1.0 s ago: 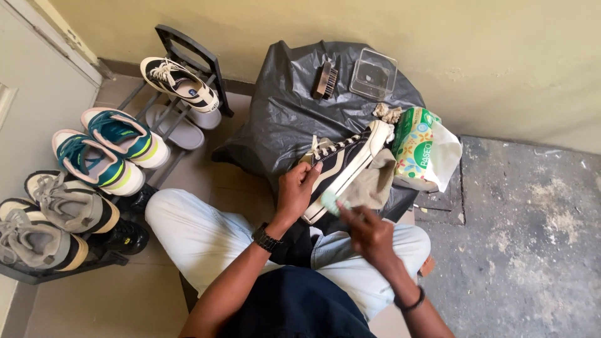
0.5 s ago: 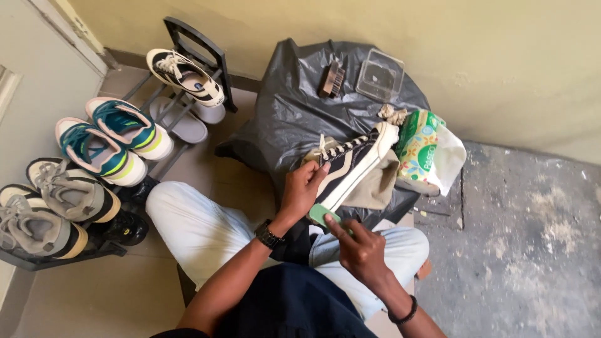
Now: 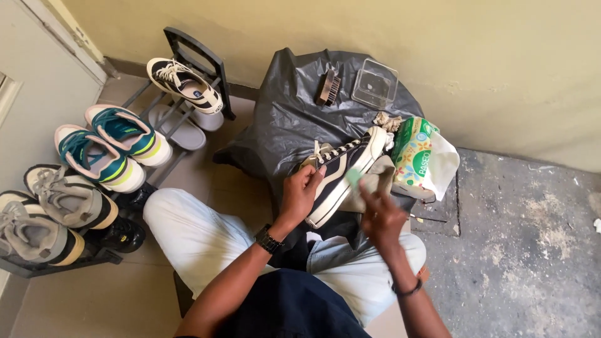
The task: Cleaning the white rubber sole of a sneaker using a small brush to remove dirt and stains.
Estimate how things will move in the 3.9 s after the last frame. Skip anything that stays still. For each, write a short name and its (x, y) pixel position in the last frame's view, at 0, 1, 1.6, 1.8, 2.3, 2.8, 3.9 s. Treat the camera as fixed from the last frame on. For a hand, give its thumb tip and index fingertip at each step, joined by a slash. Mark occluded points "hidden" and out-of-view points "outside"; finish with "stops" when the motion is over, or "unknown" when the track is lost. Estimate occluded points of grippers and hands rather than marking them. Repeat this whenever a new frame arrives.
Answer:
black and white sneaker: (342, 175) (345, 175) (345, 172) (344, 174) (335, 176) (311, 159) (328, 162)
small green brush: (356, 181) (378, 165) (329, 216) (374, 169) (396, 157) (348, 123) hidden
beige cloth: (370, 188) (370, 188) (370, 188) (370, 188) (370, 188) (370, 188) (389, 184)
left hand: (322, 169)/(316, 184) (325, 173)/(319, 188) (324, 174)/(309, 193) (324, 173)/(318, 189) (312, 177)/(312, 195) (289, 162)/(292, 180) (307, 164)/(307, 183)
right hand: (370, 196)/(356, 185) (392, 183)/(380, 168) (359, 230)/(338, 219) (387, 184)/(375, 172) (402, 169)/(398, 166) (354, 137)/(358, 125) (403, 161)/(403, 166)

